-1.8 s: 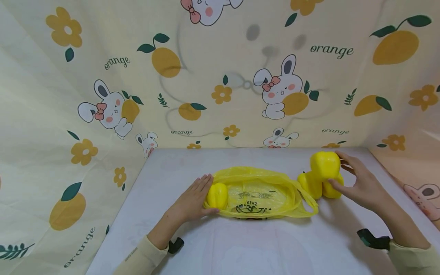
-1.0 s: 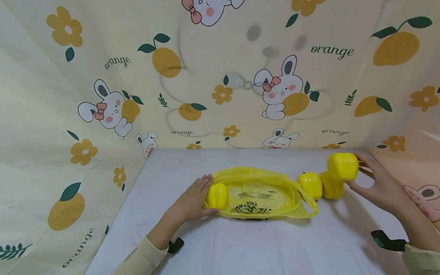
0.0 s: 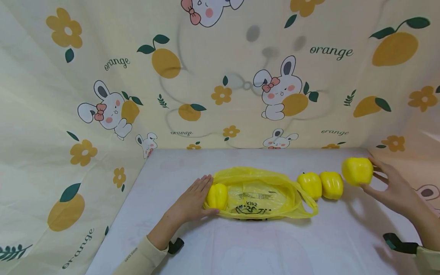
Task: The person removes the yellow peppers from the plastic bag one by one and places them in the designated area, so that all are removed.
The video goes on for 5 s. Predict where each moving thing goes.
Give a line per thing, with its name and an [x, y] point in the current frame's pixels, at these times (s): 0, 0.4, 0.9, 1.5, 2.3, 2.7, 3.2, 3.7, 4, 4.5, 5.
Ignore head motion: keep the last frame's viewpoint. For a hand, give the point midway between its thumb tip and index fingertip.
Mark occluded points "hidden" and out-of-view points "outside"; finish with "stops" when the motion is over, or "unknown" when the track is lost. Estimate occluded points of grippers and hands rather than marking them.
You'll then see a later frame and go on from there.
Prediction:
yellow bell pepper: [357, 172] [359, 176] [357, 183] [356, 186] stops
right hand: [366, 171] [365, 174] [364, 181] [362, 184] [363, 184] [362, 181] [355, 178] [339, 175] [329, 176] [313, 176] [300, 176]

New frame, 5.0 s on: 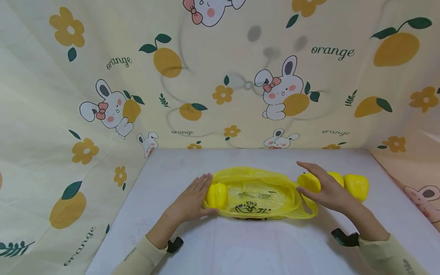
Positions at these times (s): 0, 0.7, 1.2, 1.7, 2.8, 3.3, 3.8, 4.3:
right hand: [300, 176] [280, 179] [267, 183] [254, 187] [234, 193] [229, 194] [225, 196] [225, 196]

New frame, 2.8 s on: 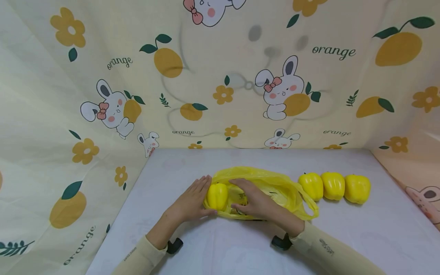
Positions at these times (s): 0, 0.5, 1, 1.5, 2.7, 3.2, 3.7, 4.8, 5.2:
yellow bell pepper: [217, 196] [217, 196] [217, 197] [217, 196] [226, 194] [233, 192] [240, 189] [262, 178] [272, 172]
right hand: [234, 193] [229, 195] [225, 196] [225, 197] [233, 194] [241, 192] [249, 188] [270, 178] [280, 173]

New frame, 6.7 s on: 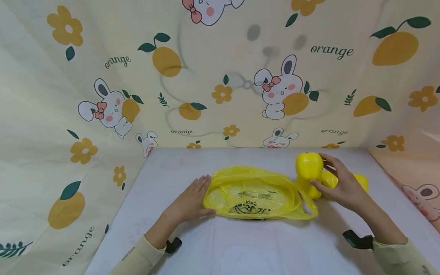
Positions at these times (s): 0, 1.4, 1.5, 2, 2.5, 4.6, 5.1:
yellow bell pepper: [309, 167] [347, 163] [350, 163] [362, 166] [377, 170] hidden hidden
right hand: [318, 169] [356, 165] [359, 165] [371, 166] [386, 171] unknown

